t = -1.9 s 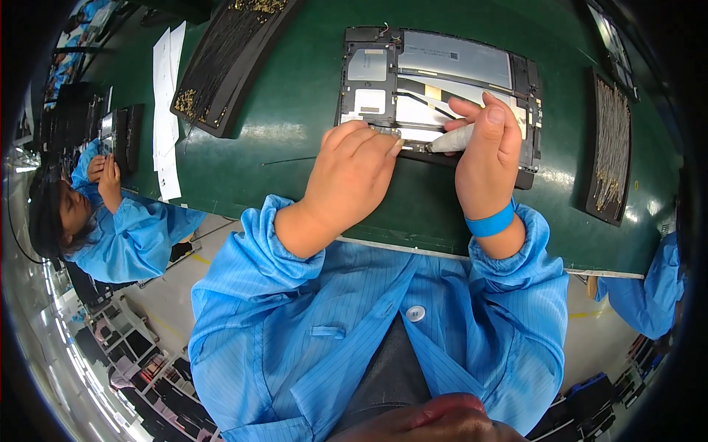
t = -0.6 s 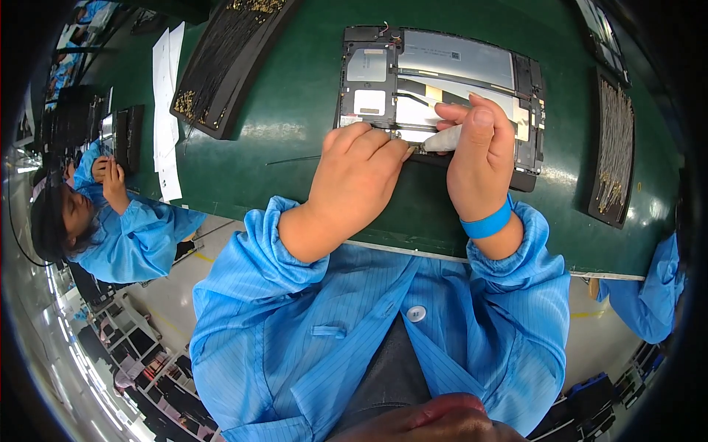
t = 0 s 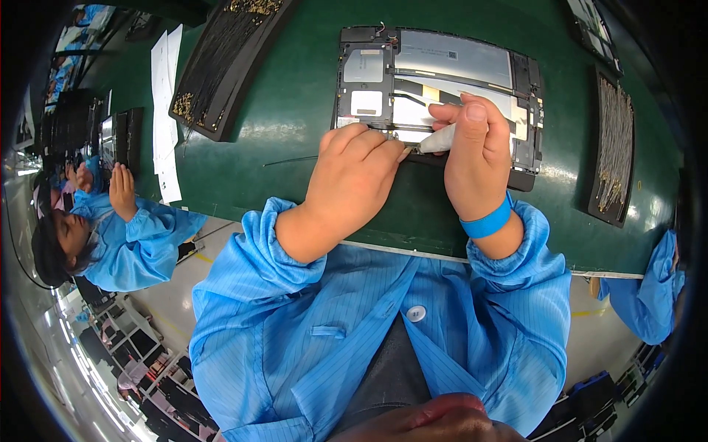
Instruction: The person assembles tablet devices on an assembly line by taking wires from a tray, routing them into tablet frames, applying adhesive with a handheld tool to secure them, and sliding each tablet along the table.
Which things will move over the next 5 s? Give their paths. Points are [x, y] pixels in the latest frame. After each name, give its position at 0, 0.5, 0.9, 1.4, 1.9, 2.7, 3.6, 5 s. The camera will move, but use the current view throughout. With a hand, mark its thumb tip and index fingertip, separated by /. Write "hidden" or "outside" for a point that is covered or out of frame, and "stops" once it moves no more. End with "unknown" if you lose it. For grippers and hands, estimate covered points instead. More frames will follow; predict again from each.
thin black wire: [310, 157] [311, 158] [311, 157] [311, 158] [311, 158] [311, 158] [312, 159] [296, 135]
left hand: [396, 160]/[401, 146] [399, 158]/[401, 147] [400, 159]/[402, 148] [400, 159]/[402, 147] [398, 158]/[400, 147] [397, 160]/[401, 147] [400, 160]/[402, 149] [309, 130]/[319, 134]

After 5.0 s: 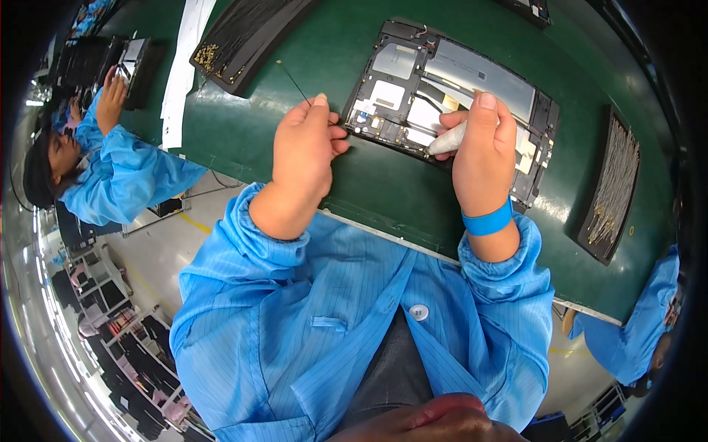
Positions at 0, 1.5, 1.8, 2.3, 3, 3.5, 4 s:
open tablet frame on foam pad: [566, 33] [566, 33] [566, 33] [604, 98] [624, 153] [618, 166] [618, 166]
thin black wire: [311, 105] [442, 80] stops
left hand: [325, 100]/[334, 107] [377, 31]/[416, 62] outside outside [615, 85]/[606, 99] [433, 4]/[415, 6] [296, 68]/[294, 62]
right hand: [483, 98]/[468, 98] [554, 253]/[559, 251] [546, 261]/[546, 260] [539, 281]/[554, 263] [531, 260]/[547, 255] [555, 249]/[562, 249] [592, 239]/[593, 238]

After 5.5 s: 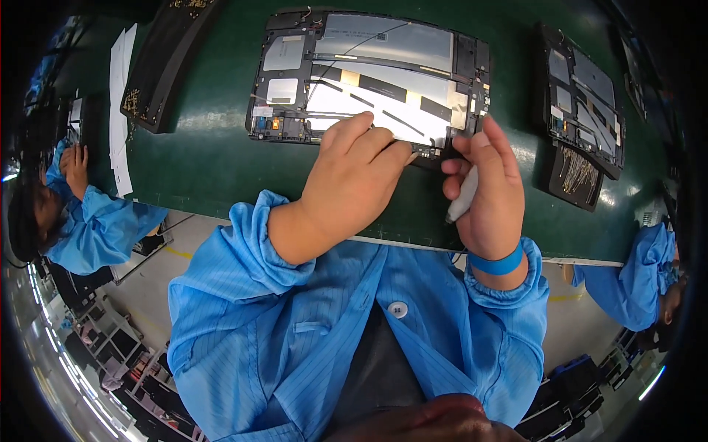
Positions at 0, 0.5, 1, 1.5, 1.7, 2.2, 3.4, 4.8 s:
white pen-shaped tool: [464, 194] [461, 147] [452, 146] [446, 140] [443, 138] [441, 145] [443, 145] [449, 146]
thin gray wire: [310, 114] [309, 103] [311, 101] [322, 86] [319, 83] hidden hidden hidden
left hand: [398, 161]/[405, 148] [396, 158]/[403, 146] [396, 160]/[402, 146] [392, 163]/[403, 147] [368, 143]/[378, 134] [265, 133]/[254, 115] [268, 124]/[257, 109] [230, 103]/[249, 96]
right hand: [481, 138]/[474, 122] [512, 125]/[507, 98] [487, 133]/[486, 109] [418, 126]/[431, 109] [465, 94]/[458, 86] [467, 116]/[463, 93] [464, 123]/[467, 99] [472, 126]/[476, 100]

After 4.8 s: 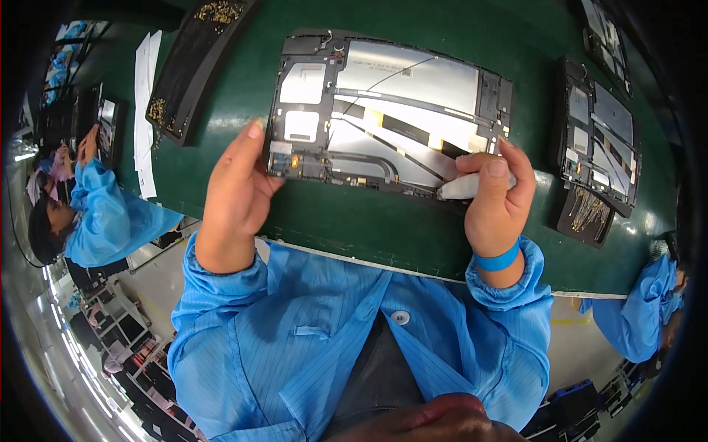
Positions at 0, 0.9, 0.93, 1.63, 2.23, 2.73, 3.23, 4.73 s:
open tablet frame on foam pad: [392, 114] outside outside outside stops
white pen-shaped tool: [461, 187] [468, 199] [468, 196] [462, 184] [490, 179] [499, 174] [502, 175] [500, 167]
left hand: [255, 127]/[274, 118] outside outside [328, 49]/[318, 46] [274, 180]/[286, 169] [245, 173]/[277, 166] [245, 173]/[284, 171] [236, 122]/[268, 119]
right hand: [485, 169]/[492, 142] [498, 156]/[483, 148] [495, 155]/[480, 148] [483, 143]/[470, 135] [512, 140]/[502, 124] [520, 136]/[511, 122] [521, 136]/[512, 124] [519, 130]/[508, 119]

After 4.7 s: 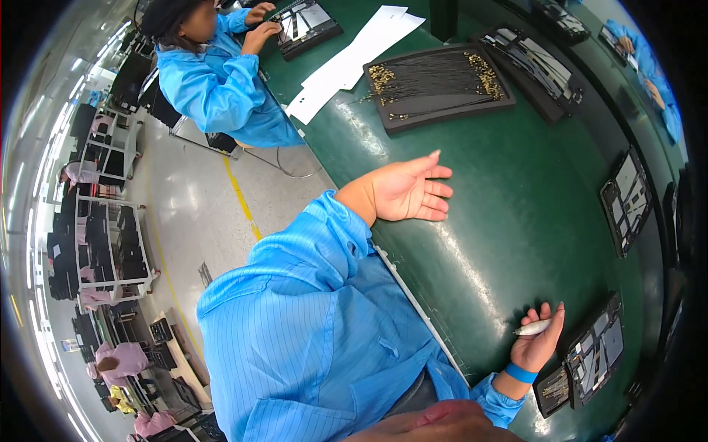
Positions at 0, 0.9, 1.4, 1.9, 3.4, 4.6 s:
open tablet frame on foam pad: [626, 201] [626, 201] [626, 201] [583, 138] [509, 269] [509, 269]
white pen-shaped tool: [534, 327] [583, 270] [612, 245] [578, 234] [436, 325] [488, 318]
left hand: [436, 159]/[452, 179] [438, 166]/[462, 190] [425, 169]/[453, 196] [433, 168]/[457, 195] [430, 111]/[418, 81] [453, 208]/[457, 201]
right hand: [563, 313]/[559, 302] [607, 248]/[599, 246] [628, 240]/[617, 231] [605, 208]/[592, 215] [440, 296]/[428, 287] [508, 294]/[520, 274]

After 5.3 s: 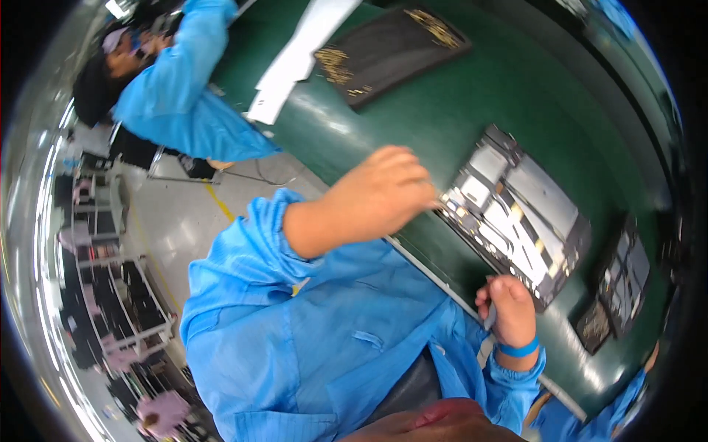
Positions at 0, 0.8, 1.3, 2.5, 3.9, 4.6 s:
white pen-shaped tool: [490, 315] [519, 296] [514, 247] [509, 231] hidden hidden
thin black wire: [459, 233] [432, 214] [414, 201] [414, 173] [534, 186] [534, 186]
left hand: [426, 205]/[427, 198] [460, 245]/[474, 241] [454, 238]/[470, 229] [423, 175]/[425, 178] [421, 198]/[442, 231] [437, 235]/[444, 246]
right hand: [494, 282]/[484, 284] [552, 260]/[534, 245] [552, 250]/[544, 222] [552, 208]/[531, 194] [595, 340]/[591, 340] [595, 350]/[591, 350]

